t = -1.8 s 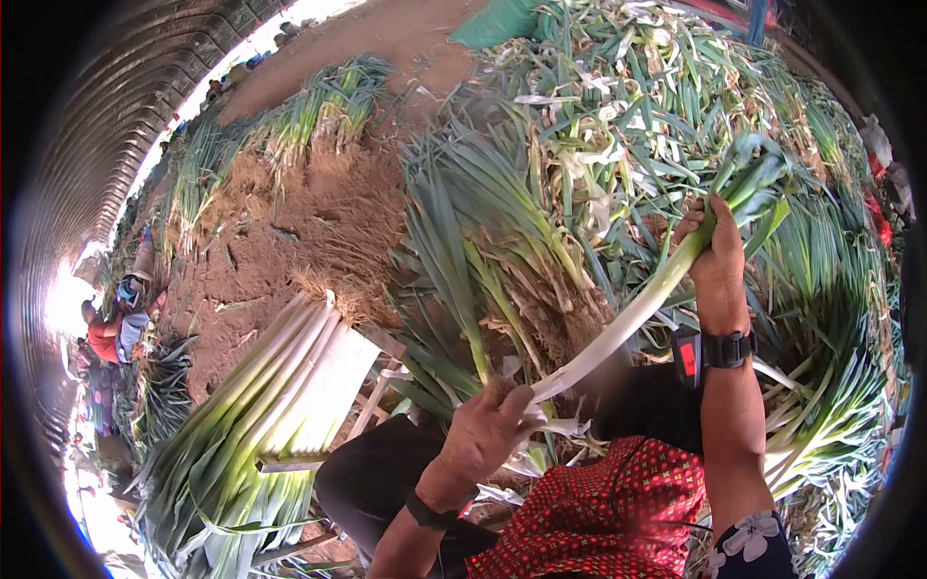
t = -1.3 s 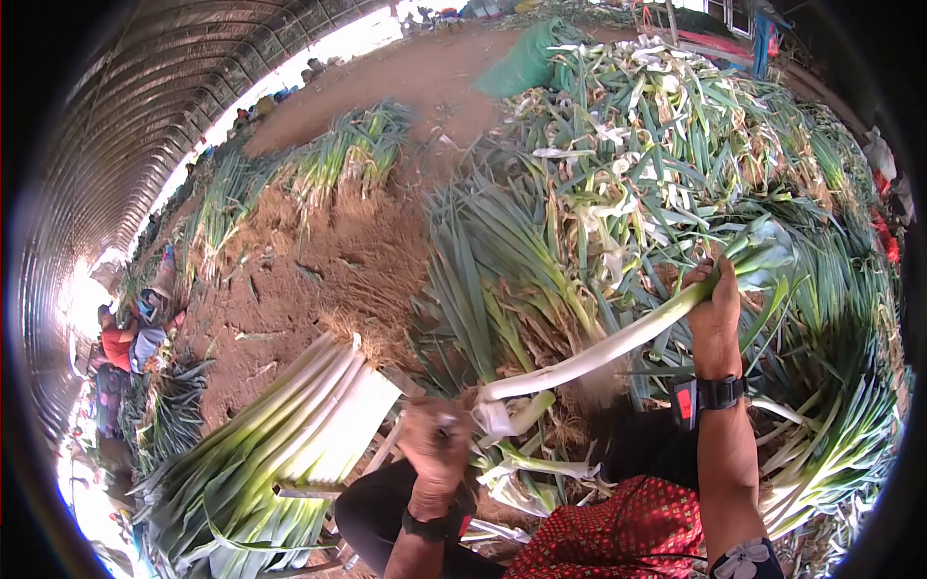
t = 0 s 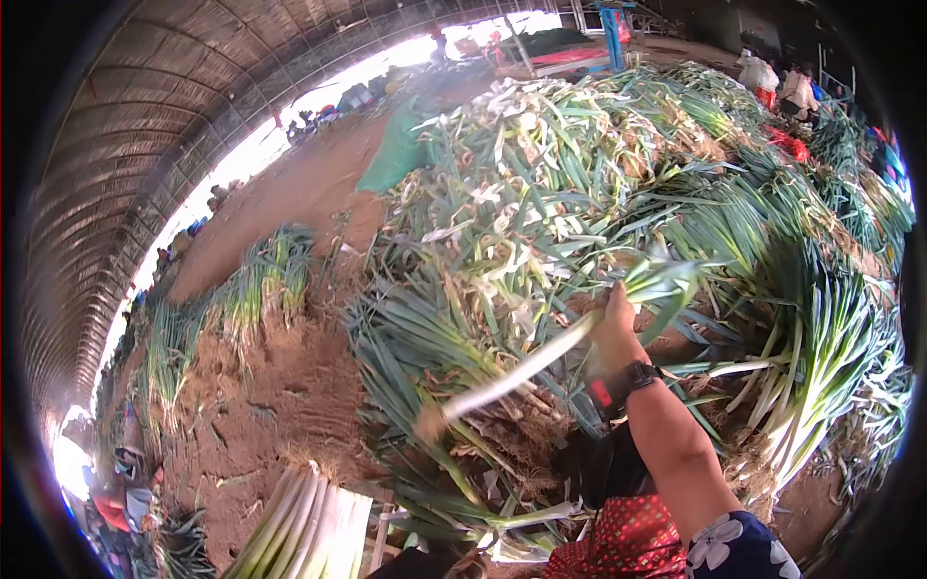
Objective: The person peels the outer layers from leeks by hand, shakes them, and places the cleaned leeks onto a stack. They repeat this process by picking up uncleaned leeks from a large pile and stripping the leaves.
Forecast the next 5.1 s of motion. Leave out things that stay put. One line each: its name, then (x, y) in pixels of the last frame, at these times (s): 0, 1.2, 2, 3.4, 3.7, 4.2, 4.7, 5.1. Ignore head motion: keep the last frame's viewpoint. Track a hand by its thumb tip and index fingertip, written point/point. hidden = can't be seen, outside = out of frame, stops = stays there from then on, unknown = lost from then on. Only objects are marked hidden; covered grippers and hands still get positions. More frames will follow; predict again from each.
thick leek with long white stalk: hidden (345, 487) (256, 540) (219, 441) (156, 512) (264, 554) (268, 555) (267, 545)

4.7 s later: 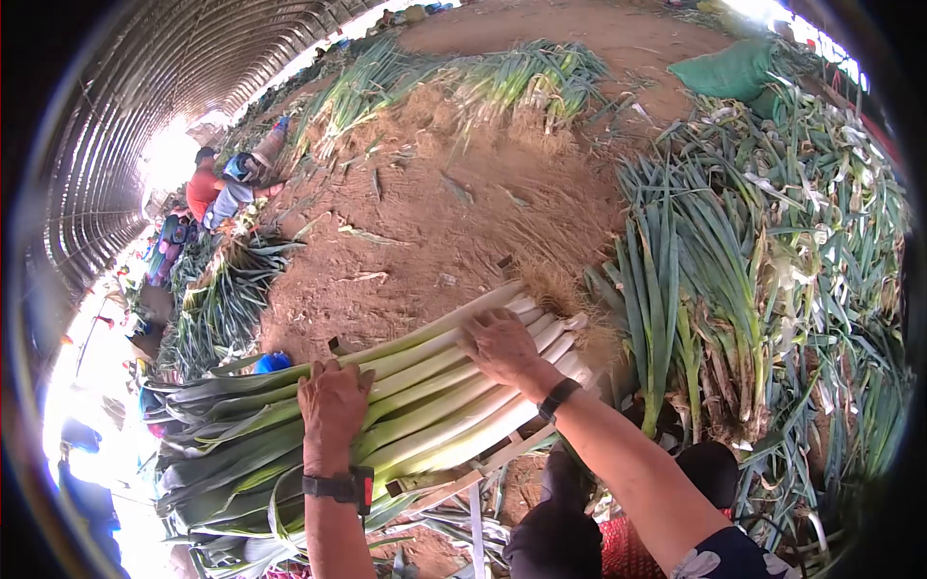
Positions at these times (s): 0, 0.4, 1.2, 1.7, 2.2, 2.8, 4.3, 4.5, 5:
slender leek with green leaves: (656, 379) (656, 379) (656, 379) (656, 379) (654, 403) (740, 383) (852, 410) (852, 408) (844, 401)
left hand: (368, 375)/(352, 375) (370, 374)/(355, 374) (368, 378)/(358, 362) (609, 358)/(599, 331) (685, 429)/(667, 413) (762, 454)/(755, 447) (785, 473)/(794, 457) (786, 481)/(800, 465) (766, 477)/(774, 471)
right hand: (461, 341)/(464, 319) (487, 311)/(486, 292) (700, 409)/(703, 408) (708, 442)/(718, 429) (639, 550)/(639, 542) (778, 389)/(770, 377) unknown

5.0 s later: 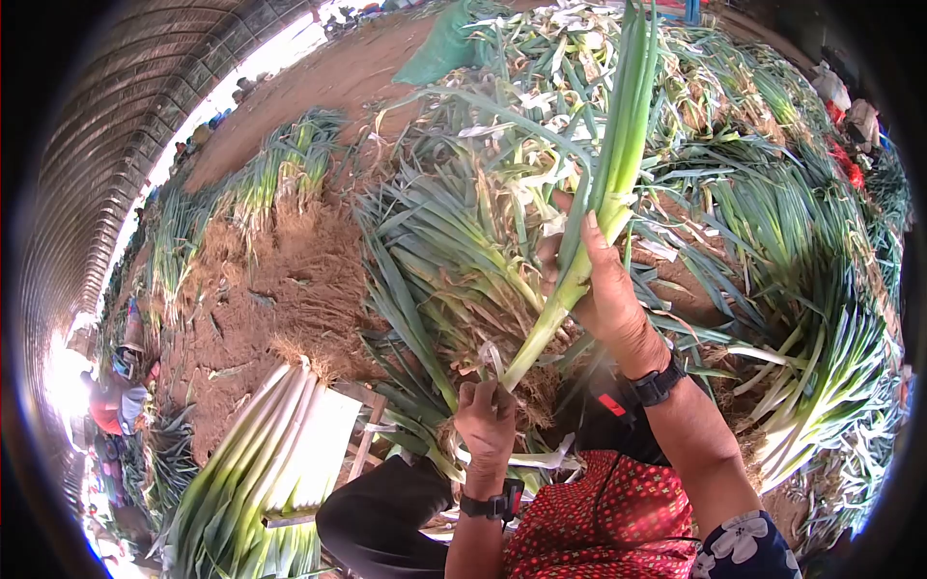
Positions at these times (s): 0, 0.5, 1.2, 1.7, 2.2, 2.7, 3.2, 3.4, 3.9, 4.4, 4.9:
slender leek with green leaves: (587, 261) (600, 265) (547, 315) (576, 294) (612, 269) (601, 249) (625, 276) (644, 263) (624, 270) (626, 266) (626, 262)
left hand: (499, 392)/(497, 384) (434, 448)/(433, 449) (517, 396)/(514, 383) (469, 445)/(470, 448) (477, 405)/(469, 397) (513, 419)/(509, 406) (395, 418)/(418, 443) (355, 438)/(379, 445) (493, 421)/(490, 398) (471, 413)/(480, 415) (439, 419)/(450, 395)
right hand: (596, 212)/(559, 202) (617, 203)/(566, 192) (538, 277)/(508, 257) (601, 233)/(524, 234) (652, 183)/(606, 189) (633, 197)/(621, 187) (675, 192)/(676, 188) (703, 191)/(705, 185) (677, 194)/(678, 188) stops

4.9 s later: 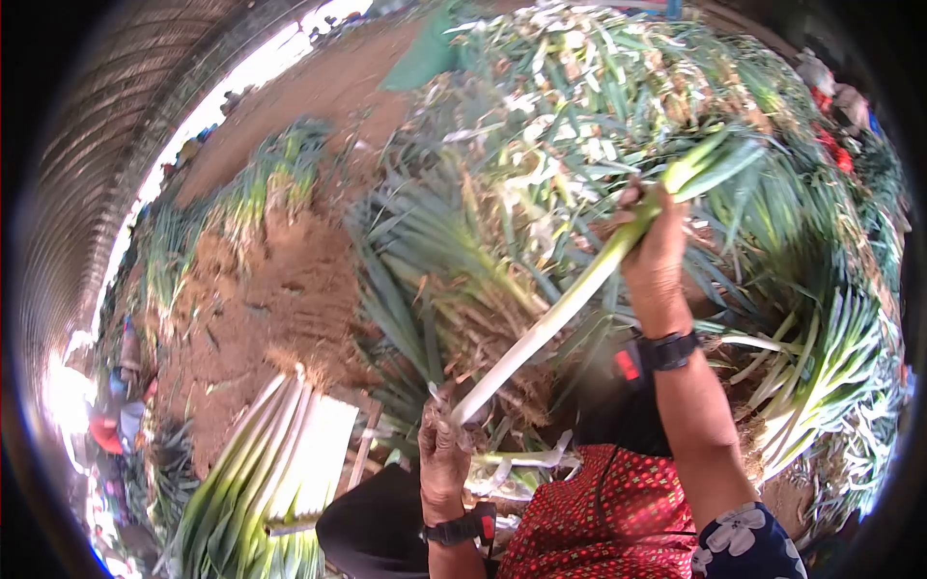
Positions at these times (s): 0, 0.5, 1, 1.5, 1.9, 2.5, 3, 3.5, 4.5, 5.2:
slender leek with green leaves: (611, 256) (606, 238) (449, 300) (295, 474) (134, 508) (177, 455) (221, 458) (225, 456) (237, 437) hidden
left hand: (431, 419)/(442, 395) (525, 507)/(537, 491) (362, 449)/(356, 415) (278, 490)/(275, 482) (127, 538)/(122, 519) (171, 475)/(165, 474) (213, 470)/(213, 463) (217, 468)/(216, 468) (226, 450)/(223, 446) (270, 388)/(263, 372)
right hand: (654, 183)/(655, 186) (604, 203)/(607, 210) (456, 335)/(454, 310) (390, 422)/(379, 407) (536, 222)/(525, 206) (271, 419)/(262, 403) (255, 413)/(254, 405) (252, 399)/(253, 390) (366, 303)/(372, 302) (461, 372)/(470, 361)

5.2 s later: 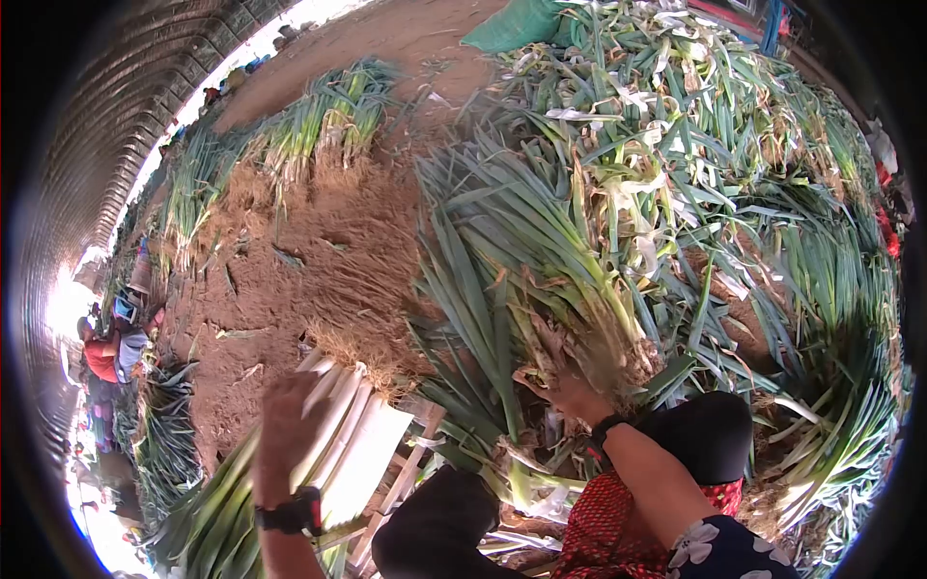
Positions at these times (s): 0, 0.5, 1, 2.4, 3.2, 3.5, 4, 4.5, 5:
large leek with broad green leaves: (507, 391) (504, 364) (569, 388) (671, 317) (671, 331) (666, 341) (690, 297) (730, 313) (735, 294)
left hand: (330, 404)/(318, 377) (526, 371)/(528, 371) (594, 453)/(575, 432) (680, 428)/(667, 409) (683, 452)/(676, 445) (676, 461)/(672, 455) (626, 479)/(620, 472) (535, 480)/(529, 478) (537, 477)/(518, 463)
right hand: (549, 393)/(557, 380) (549, 480)/(567, 483) (572, 425)/(555, 409) (745, 331)/(688, 333) (738, 340)/(680, 336) (737, 344)/(673, 346) (778, 283)/(738, 283) (840, 275)/(804, 277) (855, 283)/(803, 259)

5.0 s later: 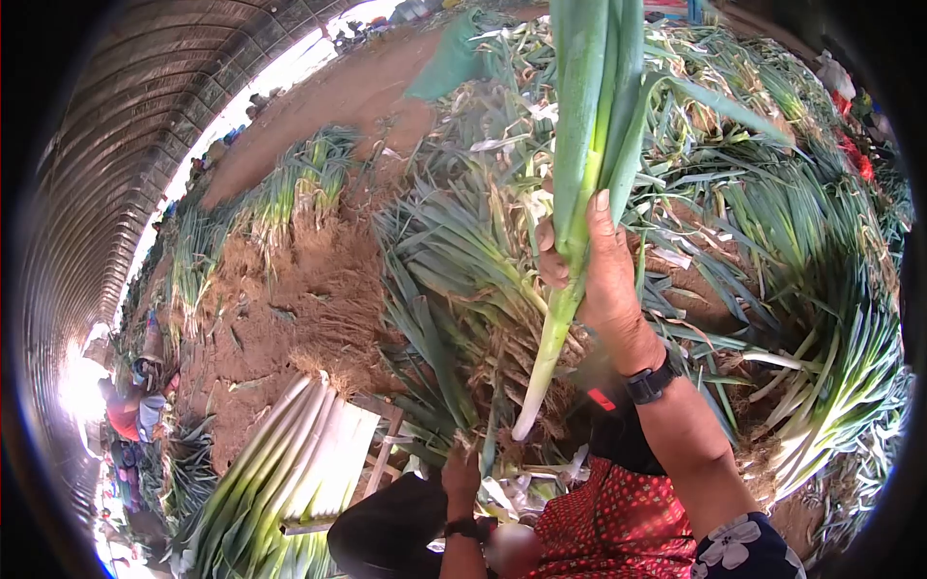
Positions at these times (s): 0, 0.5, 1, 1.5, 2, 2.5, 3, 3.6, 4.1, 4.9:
large leek with broad green leaves: (574, 253) (513, 349) (481, 345) (490, 352) (493, 320) (473, 325) (509, 288) (624, 228) (630, 234) (620, 258)
left hand: (479, 457)/(462, 447) (530, 392)/(513, 368) (481, 437)/(455, 396) (504, 443)/(478, 418) (504, 443)/(497, 431) (476, 402)/(459, 373) (510, 436)/(493, 410) (429, 435)/(429, 430) (444, 431)/(425, 420) (456, 446)/(456, 447)
right hand: (608, 187)/(549, 196) (533, 259)/(480, 273) (499, 283)/(491, 296) (489, 299)/(493, 297) (486, 299)/(489, 282) (464, 318)/(462, 278) (489, 287)/(504, 262) (626, 179)/(640, 176) (651, 167)/(652, 166) (664, 175)/(614, 158)

